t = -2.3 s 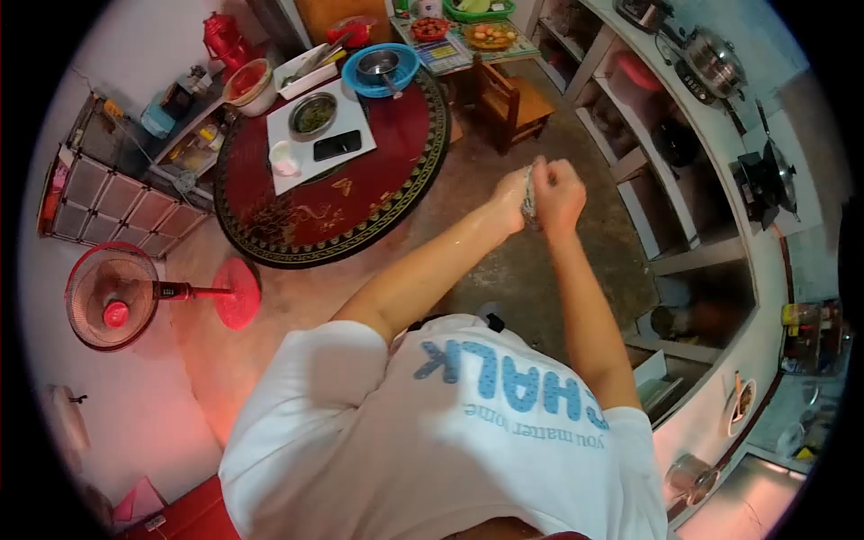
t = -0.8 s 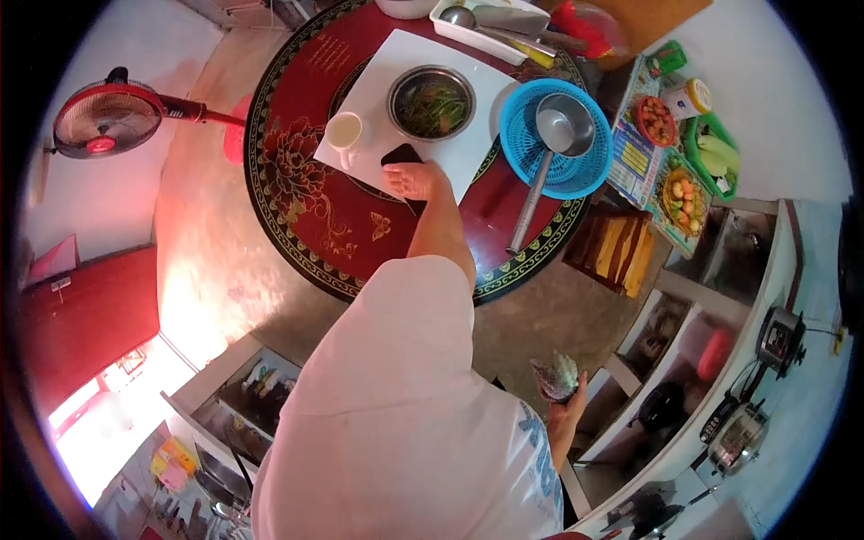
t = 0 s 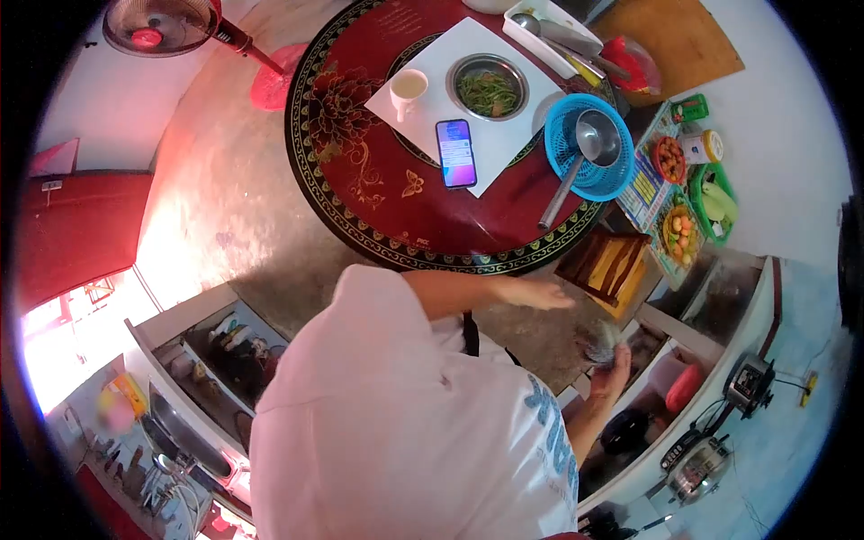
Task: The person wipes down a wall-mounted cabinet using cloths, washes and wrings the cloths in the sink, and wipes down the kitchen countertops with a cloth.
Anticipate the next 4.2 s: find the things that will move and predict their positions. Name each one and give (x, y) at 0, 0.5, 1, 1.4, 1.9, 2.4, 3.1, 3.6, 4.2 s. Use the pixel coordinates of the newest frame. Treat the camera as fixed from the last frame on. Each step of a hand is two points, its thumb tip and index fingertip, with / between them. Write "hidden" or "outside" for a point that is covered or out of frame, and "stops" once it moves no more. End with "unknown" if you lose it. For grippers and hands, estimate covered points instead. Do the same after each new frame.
green and grey patterned cloth: (599, 344) (624, 359) (648, 373) (583, 307) (617, 347) (616, 342) (624, 364) (573, 448) (507, 523)
left hand: (571, 308)/(562, 298) (684, 340)/(676, 355) (673, 343)/(662, 360) (627, 318)/(622, 327) (621, 324)/(608, 314) (633, 318)/(625, 323) (637, 351)/(632, 359) (629, 392)/(624, 401) (527, 515)/(517, 521)
right hand: (623, 344)/(620, 337) (682, 356)/(676, 365) (674, 359)/(671, 352) (623, 337)/(613, 324) (636, 351)/(628, 341) (623, 345)/(623, 345) (653, 345)/(647, 351) (637, 390)/(627, 396) outside/(516, 536)

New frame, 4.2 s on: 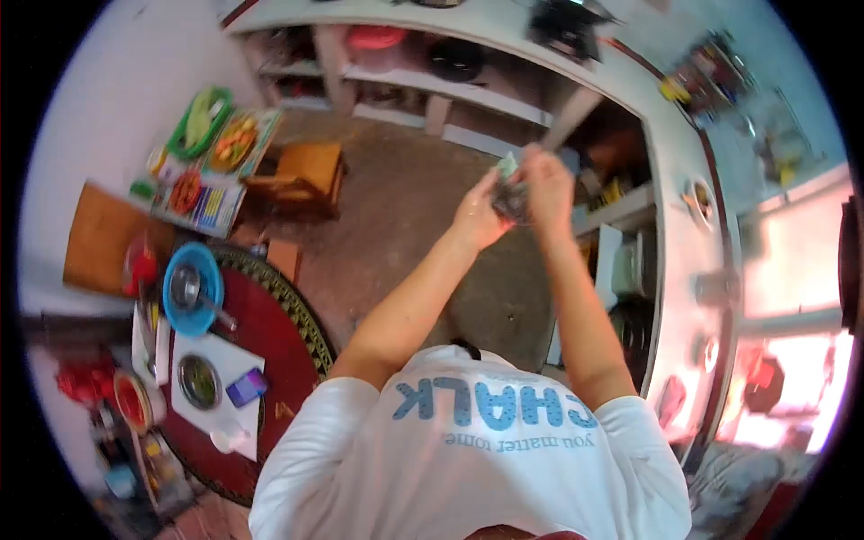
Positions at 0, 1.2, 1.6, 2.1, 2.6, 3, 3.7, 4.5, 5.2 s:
green and grey patterned cloth: (509, 192) (662, 447) (678, 448) (686, 428) (709, 393) (683, 400) (724, 309) (694, 378) (666, 390)
pink cloth: (671, 401) (671, 401) (671, 401) (673, 396) (679, 362) (680, 357) (677, 344) (675, 339) (689, 365)
left hand: (491, 169)/(514, 170) (676, 435)/(672, 442) (694, 439)/(691, 443) (667, 413)/(680, 412) (679, 376)/(689, 371) (681, 370)/(692, 364) (679, 360)/(686, 349) (683, 345)/(686, 337) (711, 363)/(702, 370)
right hand: (524, 154)/(519, 171) (673, 455)/(670, 453) (686, 451)/(679, 453) (685, 414)/(693, 421) (704, 388)/(711, 383) (673, 409)/(681, 398) (725, 314)/(726, 306) (685, 387)/(690, 378) (657, 398)/(663, 391)

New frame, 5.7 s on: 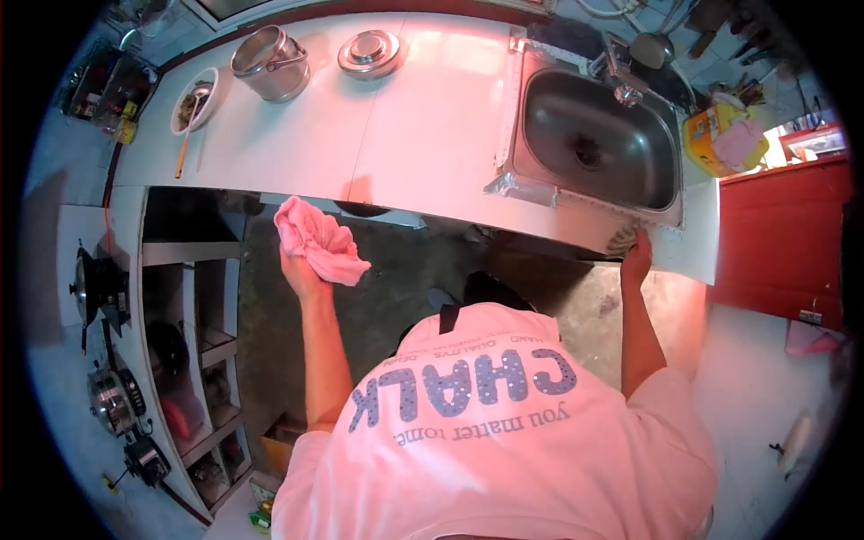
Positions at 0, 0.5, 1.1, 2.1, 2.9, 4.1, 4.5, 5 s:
green and grey patterned cloth: (624, 240) (512, 110) (531, 35) (446, 69) (379, 157) (412, 164) (632, 232) (521, 92)
pink cloth: (320, 242) (327, 196) (355, 165) (335, 190) (290, 294) (304, 281) (356, 236) (362, 213)
left hand: (290, 216)/(304, 225) (294, 176)/(304, 169) (321, 144)/(328, 142) (298, 175)/(314, 170) (260, 305)/(255, 285) (264, 280)/(277, 268) (321, 210)/(334, 216) (325, 177)/(340, 208)
right hand: (634, 243)/(634, 228) (498, 118)/(500, 99) (519, 37)/(521, 31) (431, 79)/(418, 69) (396, 161)/(380, 139) (424, 179)/(416, 167) (630, 245)/(631, 234) (525, 100)/(519, 89)

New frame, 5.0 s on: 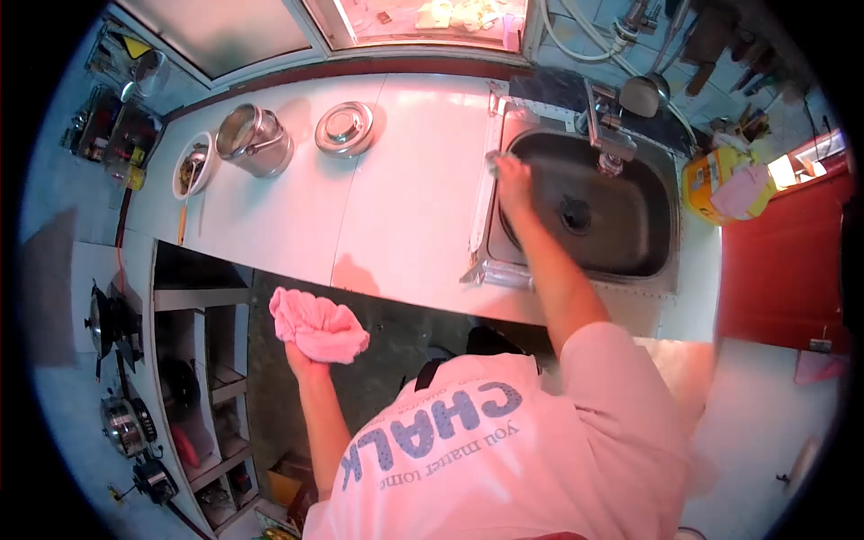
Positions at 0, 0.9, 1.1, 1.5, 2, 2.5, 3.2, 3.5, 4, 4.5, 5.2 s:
green and grey patterned cloth: (498, 162) (496, 210) (558, 266) (680, 262) (709, 242) (717, 302) (748, 265) (722, 249) (624, 134) (669, 164) (589, 273)
pink cloth: (319, 325) (385, 312) (443, 325) (463, 336) (573, 294) (664, 275) (625, 260) (598, 252) (600, 257) (610, 260) (473, 372)
left hand: (284, 292)/(299, 322) (352, 286)/(360, 295) (417, 293)/(427, 308) (429, 310)/(449, 299) (554, 264)/(566, 257) (664, 241)/(665, 245) (622, 228)/(624, 225) (590, 227)/(592, 227) (583, 227)/(589, 232) (593, 227)/(603, 225) (435, 351)/(453, 354)
right hand: (503, 171)/(496, 159) (493, 232)/(487, 209) (557, 286)/(553, 266) (674, 282)/(674, 263) (704, 258)/(707, 244) (707, 320)/(716, 304) (750, 266)/(751, 258) (714, 262)/(716, 245) (622, 151)/(616, 134) (667, 176)/(670, 158) (584, 282)/(583, 265)

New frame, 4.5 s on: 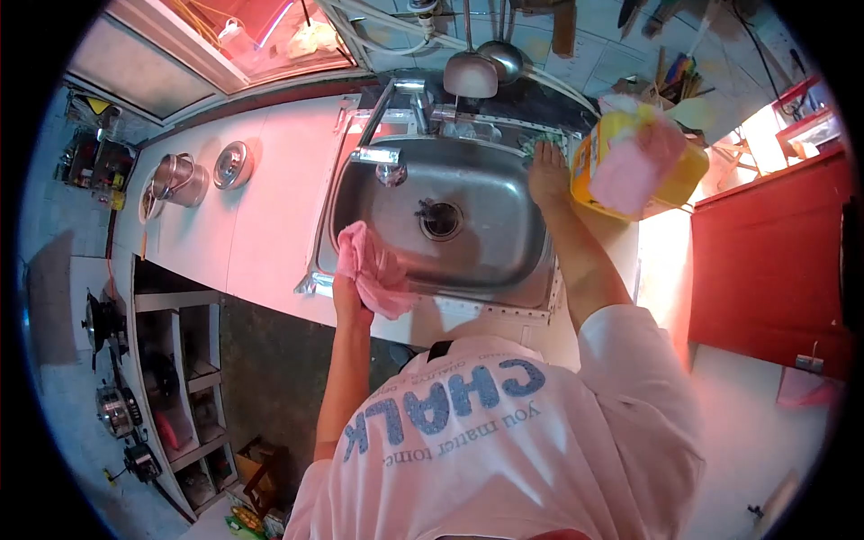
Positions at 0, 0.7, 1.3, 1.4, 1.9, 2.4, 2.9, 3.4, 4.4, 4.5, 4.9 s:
green and grey patterned cloth: (541, 148) (417, 277) (380, 274) (427, 273) (322, 245) (468, 283) (372, 318) (615, 393) (664, 340) (642, 353) (558, 317)
pink cloth: (373, 271) (265, 357) (249, 370) (251, 364) (251, 378) (256, 381) (256, 388) (255, 393) (263, 405) stops
left hand: (347, 241)/(362, 238) (237, 338)/(247, 341) (226, 358)/(233, 355) (227, 349)/(235, 347) (227, 357)/(238, 374) (230, 361)/(240, 375) (226, 364)/(237, 367) (227, 372)/(236, 377) (228, 381)/(245, 380) (229, 381)/(245, 380) (231, 377)/(250, 372)
right hand: (537, 163)/(542, 141) (409, 286)/(413, 269) (382, 279)/(374, 257) (431, 281)/(422, 262) (323, 255)/(315, 241) (480, 278)/(471, 276) (373, 324)/(368, 311) (613, 401)/(617, 389) (664, 348)/(673, 333) (647, 359)/(658, 340) (550, 332)/(552, 310)

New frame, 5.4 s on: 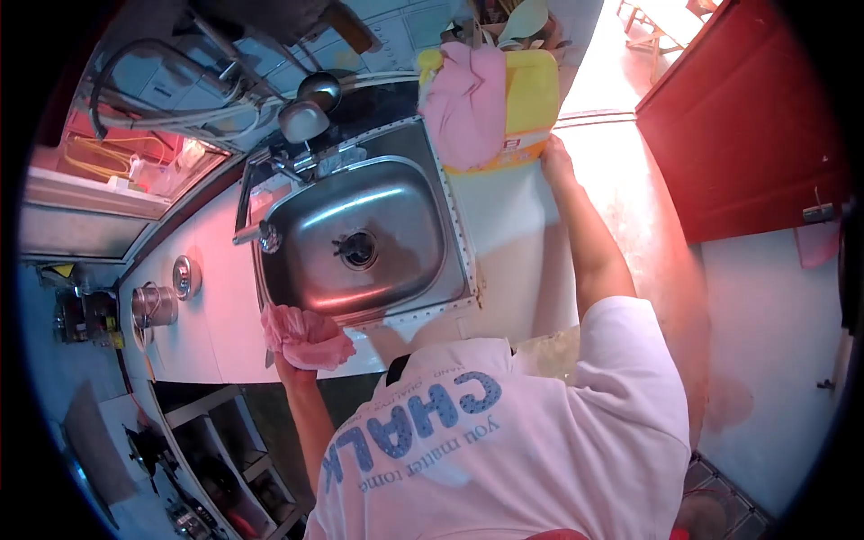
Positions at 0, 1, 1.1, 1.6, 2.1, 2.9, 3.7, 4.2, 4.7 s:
green and grey patterned cloth: (502, 217) (551, 259) (550, 282) (577, 295) (343, 368) (242, 304) (227, 284) (156, 331) (170, 340)
pink cloth: (308, 337) (316, 337) (320, 346) (283, 414) (283, 482) (276, 477) (211, 435) (204, 459) (179, 447)
left hand: (273, 325)/(284, 322) (278, 321)/(290, 307) (282, 326)/(294, 317) (252, 403)/(259, 400) (263, 483)/(265, 477) (262, 483)/(261, 477) (200, 440)/(201, 435) (197, 463)/(201, 464) (170, 446)/(174, 448)
right hand: (541, 150)/(536, 134) (548, 281)/(535, 261) (545, 301)/(534, 284) (569, 302)/(572, 284) (347, 378)/(333, 370) (249, 314)/(239, 302) (229, 294)/(219, 282) (161, 343)/(154, 333) (176, 349)/(168, 338)

